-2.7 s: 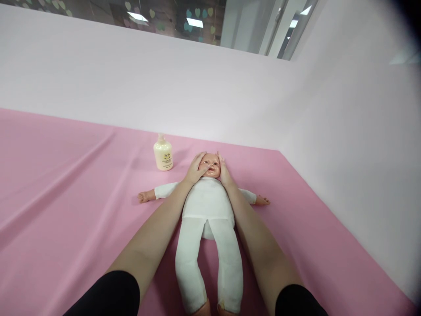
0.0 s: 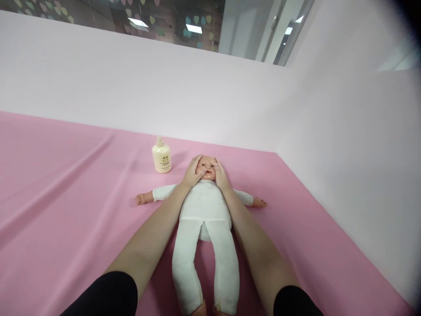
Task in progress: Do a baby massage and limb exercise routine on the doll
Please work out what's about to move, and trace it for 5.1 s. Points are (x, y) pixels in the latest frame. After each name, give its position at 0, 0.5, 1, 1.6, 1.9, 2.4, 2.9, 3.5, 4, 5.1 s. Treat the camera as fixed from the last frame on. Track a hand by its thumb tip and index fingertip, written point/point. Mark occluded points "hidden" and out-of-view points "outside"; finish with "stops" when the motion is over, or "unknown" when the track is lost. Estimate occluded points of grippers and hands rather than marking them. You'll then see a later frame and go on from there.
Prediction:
left hand: (207, 168)/(204, 156) (204, 166)/(202, 156) (197, 162)/(200, 156) (204, 165)/(200, 156) (200, 162)/(200, 158) (201, 163)/(200, 157) (204, 165)/(200, 157) (198, 160)/(200, 159) (205, 166)/(200, 158) (207, 169)/(200, 157)

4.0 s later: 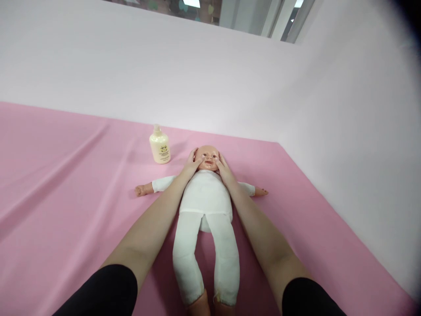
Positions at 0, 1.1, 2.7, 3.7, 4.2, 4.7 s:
left hand: (204, 156)/(200, 148) (207, 159)/(199, 147) (197, 153)/(200, 149) (197, 152)/(198, 151) (205, 158)/(199, 148) (209, 165)/(199, 147)

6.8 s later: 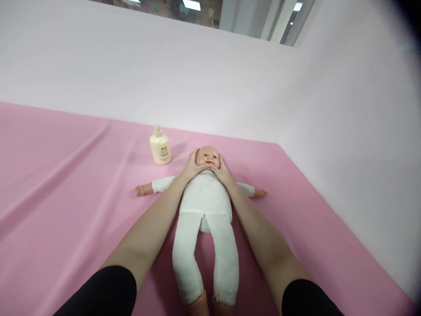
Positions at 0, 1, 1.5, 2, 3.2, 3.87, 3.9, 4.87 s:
left hand: (209, 165)/(198, 149) (208, 164)/(199, 149) (207, 161)/(199, 149) (207, 161)/(199, 149) (200, 153)/(199, 149) stops
right hand: (208, 164)/(220, 153) (210, 161)/(219, 152) (209, 162)/(219, 152) (209, 163)/(219, 152) (218, 156)/(216, 152) stops

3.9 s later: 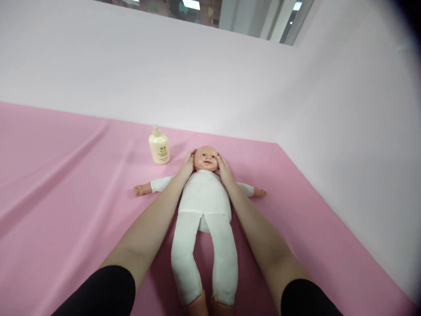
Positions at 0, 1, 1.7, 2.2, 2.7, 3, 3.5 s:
left hand: (195, 154)/(198, 150) (196, 152)/(197, 150) (197, 152)/(198, 150) (205, 161)/(197, 149) (197, 152)/(197, 149) stops

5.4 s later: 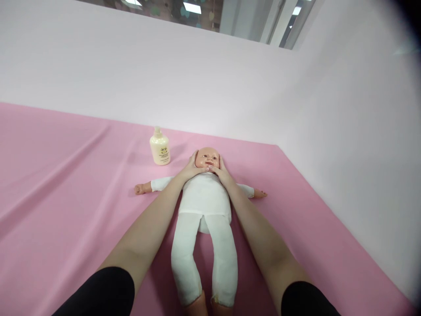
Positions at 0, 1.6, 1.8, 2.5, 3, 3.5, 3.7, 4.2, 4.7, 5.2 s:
left hand: (209, 169)/(198, 149) (201, 157)/(198, 150) unknown
right hand: (209, 166)/(219, 153) (217, 158)/(218, 153) (220, 157)/(215, 153) (205, 172)/(221, 155) (212, 171)/(218, 154) (216, 171)/(217, 153) (214, 171)/(217, 154) (210, 171)/(220, 155) (215, 170)/(216, 153) (216, 171)/(217, 153)

